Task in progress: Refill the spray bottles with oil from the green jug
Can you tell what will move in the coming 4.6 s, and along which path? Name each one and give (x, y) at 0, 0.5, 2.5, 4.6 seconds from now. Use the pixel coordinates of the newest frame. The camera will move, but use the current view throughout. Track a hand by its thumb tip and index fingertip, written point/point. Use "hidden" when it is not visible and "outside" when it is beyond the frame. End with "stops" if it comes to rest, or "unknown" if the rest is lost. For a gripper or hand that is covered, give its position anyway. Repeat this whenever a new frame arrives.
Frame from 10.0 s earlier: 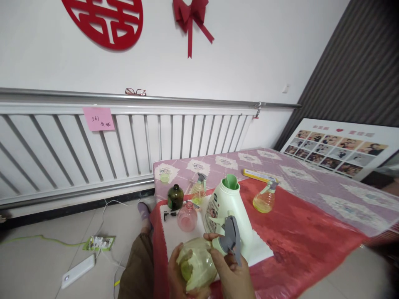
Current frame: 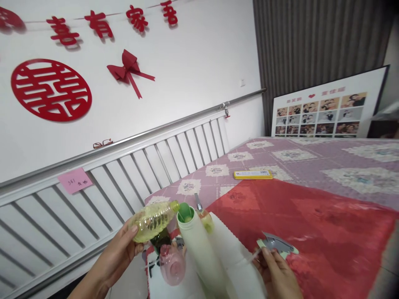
ribbed yellow plastic bottle: (153, 221) (151, 218) (150, 214) (149, 214)
left hand: (139, 222)/(145, 211) (140, 217)/(144, 208) (139, 212)/(138, 203) (139, 212)/(137, 203)

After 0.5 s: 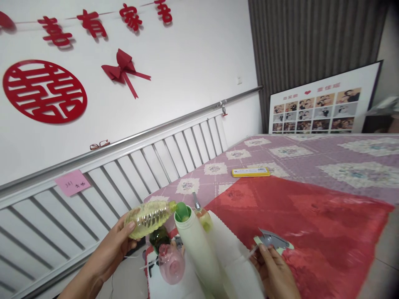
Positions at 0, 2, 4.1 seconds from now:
left hand: (136, 217)/(141, 209) (135, 213)/(135, 204) (136, 212)/(135, 203)

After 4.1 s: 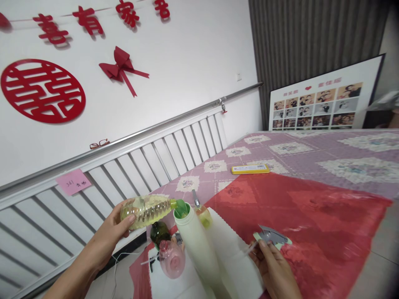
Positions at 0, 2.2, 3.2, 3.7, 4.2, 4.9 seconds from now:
ribbed yellow plastic bottle: (147, 211) (147, 209) (147, 207) (148, 205) (149, 203) (149, 200)
left hand: (136, 210)/(135, 201) (138, 208)/(134, 198) (139, 205)/(132, 195) (139, 202)/(133, 193) (142, 198)/(136, 190) (144, 197)/(136, 183)

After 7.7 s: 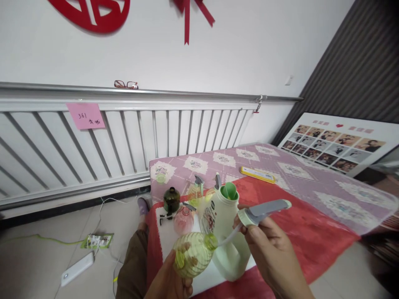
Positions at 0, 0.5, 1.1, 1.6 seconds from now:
ribbed yellow plastic bottle: (193, 254) (194, 254) (197, 255) (202, 262)
grey spray head with tube: (263, 211) (229, 228) (238, 236) (244, 245)
left hand: (174, 248)/(189, 252) (174, 246)/(193, 249) (175, 251)/(188, 245) (179, 258)/(192, 246)
right hand: (247, 223)/(240, 217) (214, 241)/(209, 227) (222, 248)/(217, 230) (227, 255)/(221, 242)

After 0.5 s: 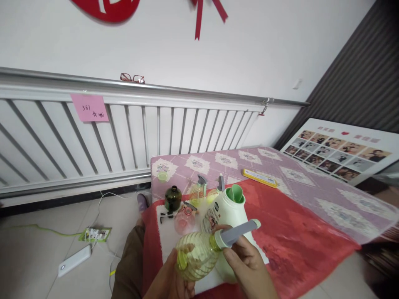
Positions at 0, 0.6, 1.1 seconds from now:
ribbed yellow plastic bottle: (196, 255) (200, 257) (205, 264)
grey spray head with tube: (237, 233) (244, 241) (251, 250)
left hand: (176, 246)/(194, 250) (178, 252)/(191, 246) (182, 259)/(194, 247)
right hand: (221, 245)/(215, 230) (228, 253)/(221, 233) (233, 260)/(226, 245)

